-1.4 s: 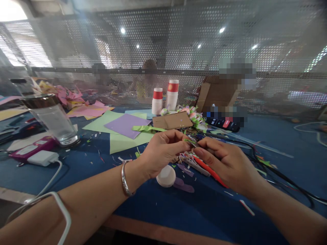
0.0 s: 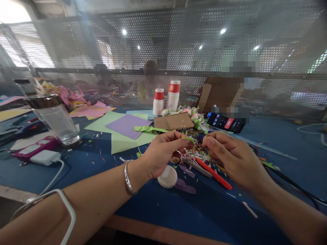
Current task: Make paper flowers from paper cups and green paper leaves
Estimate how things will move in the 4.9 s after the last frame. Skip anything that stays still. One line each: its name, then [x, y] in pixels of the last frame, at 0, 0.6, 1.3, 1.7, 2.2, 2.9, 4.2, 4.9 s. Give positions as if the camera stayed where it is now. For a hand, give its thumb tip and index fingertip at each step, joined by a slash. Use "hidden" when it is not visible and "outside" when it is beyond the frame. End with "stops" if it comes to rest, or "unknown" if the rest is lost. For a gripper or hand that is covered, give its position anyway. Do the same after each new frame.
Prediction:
small green paper leaf piece: [190, 140] [195, 143] [194, 149] [197, 147] [186, 131] [189, 133] [193, 143] [189, 143]
dark-handled scissors: [199, 142] [210, 137] [211, 147] [213, 142] [205, 140] [205, 141] [199, 143] [214, 136]
left hand: [193, 140]/[186, 143] [197, 147]/[190, 146] [198, 155]/[193, 152] [198, 149]/[190, 148] [182, 135]/[182, 131] [185, 136]/[184, 132] [197, 146]/[189, 143] [195, 145]/[184, 142]
right hand: [205, 137]/[203, 150] [195, 146]/[199, 150] [195, 149]/[198, 153] [200, 146]/[200, 150] [206, 137]/[201, 154] [206, 139]/[201, 158] [198, 141]/[201, 163] [214, 130]/[213, 151]

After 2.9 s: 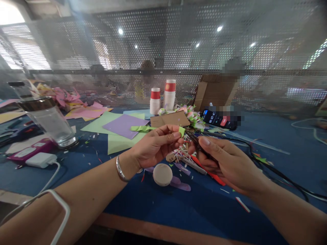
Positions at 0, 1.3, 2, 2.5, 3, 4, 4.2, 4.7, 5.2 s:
small green paper leaf piece: [182, 131] [186, 142] [182, 141] [189, 146] [187, 149] [173, 134] [176, 137] [184, 143] [185, 146]
dark-handled scissors: [195, 139] [190, 141] [204, 134] [202, 141] [200, 147] [184, 169] [185, 170] [191, 178] [191, 178]
left hand: [178, 135]/[177, 131] [189, 144]/[182, 141] [188, 144]/[178, 141] [192, 146]/[187, 143] [189, 154]/[186, 146] [175, 137]/[173, 132] [178, 139]/[178, 134] [187, 146]/[183, 144] [185, 146]/[182, 145]
right hand: [196, 137]/[194, 156] [189, 140]/[194, 160] [204, 128]/[205, 148] [185, 149]/[192, 150] [188, 151]/[189, 153] [185, 171]/[188, 170] [184, 169]/[191, 170] [190, 152]/[183, 146] [191, 151]/[187, 152]

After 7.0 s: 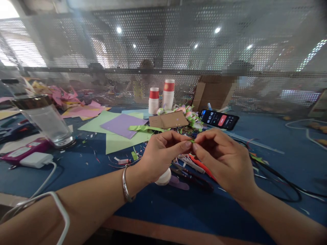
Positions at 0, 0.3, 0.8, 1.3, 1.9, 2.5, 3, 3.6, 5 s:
left hand: [198, 143]/[189, 142] [197, 140]/[189, 142] [193, 141]/[188, 145] [195, 144]/[187, 147] [185, 151]/[185, 151] [194, 140]/[185, 143] [194, 143]/[186, 141] [187, 143]/[186, 146] [189, 140]/[184, 139]
right hand: [194, 146]/[196, 147] [191, 144]/[193, 144] [191, 145]/[192, 148] [191, 144]/[193, 147] [189, 147]/[189, 151] [192, 144]/[191, 147] [191, 144]/[190, 148] stops

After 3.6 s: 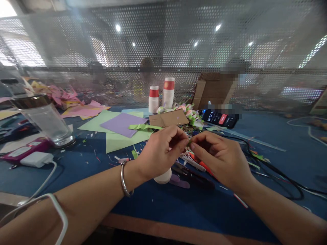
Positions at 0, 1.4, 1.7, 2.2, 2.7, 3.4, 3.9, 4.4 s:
left hand: [188, 141]/[186, 144] [189, 138]/[184, 137] [189, 139]/[185, 138] [196, 146]/[187, 139] [194, 146]/[188, 140] [196, 146]/[188, 141] [192, 143]/[188, 142] [187, 145]/[185, 145]

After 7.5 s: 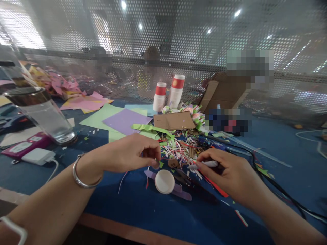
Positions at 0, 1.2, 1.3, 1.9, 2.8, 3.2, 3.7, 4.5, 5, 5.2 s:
white glue tube: [205, 165] [210, 164] [210, 163] [202, 162] [213, 138] [234, 137] [223, 136] [256, 130] [241, 131] [218, 147]
small brown cardboard disc: [156, 164] [164, 184] stops
left hand: [156, 164]/[156, 165] [161, 175]/[167, 171] [162, 179]/[168, 172] [167, 172]/[167, 166] [149, 131]/[154, 132] [133, 155]/[133, 153] [161, 148]/[167, 146] [140, 147]/[140, 149] [158, 170]/[158, 164] [162, 184]/[163, 173]
right hand: [197, 161]/[198, 165] [199, 157]/[202, 165] [199, 157]/[202, 166] [195, 160]/[196, 163] [215, 145]/[215, 144] [231, 137]/[229, 138] [222, 142]/[222, 141] [252, 132]/[254, 130] [238, 136]/[239, 136] [216, 147]/[216, 148]

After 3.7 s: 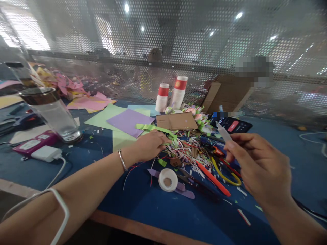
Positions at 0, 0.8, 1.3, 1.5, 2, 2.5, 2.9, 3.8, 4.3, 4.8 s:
white glue tube: [226, 136] [259, 130] [243, 131] [221, 147] [217, 156] [218, 156] [218, 156] [216, 159] [222, 155] [237, 143]
brown cardboard rectangle: [176, 122] [176, 122] [176, 122] [176, 122] [177, 121] [177, 120] [176, 112] [137, 117] stops
long green paper strip: [153, 128] [153, 128] [153, 128] [153, 128] [166, 130] [169, 127] [161, 128] [130, 130] stops
white and green paper flower: hidden hidden hidden hidden hidden hidden [172, 128] [173, 128] [173, 107] [169, 119]
left hand: [164, 147]/[170, 146] [144, 146]/[143, 148] [162, 168]/[162, 162] [166, 182]/[167, 171] [160, 137]/[164, 137] [160, 135]/[165, 133] [157, 126]/[164, 121] [164, 132]/[166, 133] [168, 113]/[170, 113] [165, 129]/[169, 130]
right hand: [224, 141]/[225, 140] [254, 133]/[256, 130] [240, 137]/[241, 136] [218, 147]/[219, 148] [209, 155]/[209, 157] [210, 155]/[209, 156] [210, 156]/[209, 157] [208, 158]/[206, 159] [214, 155]/[211, 155] [230, 142]/[231, 141]

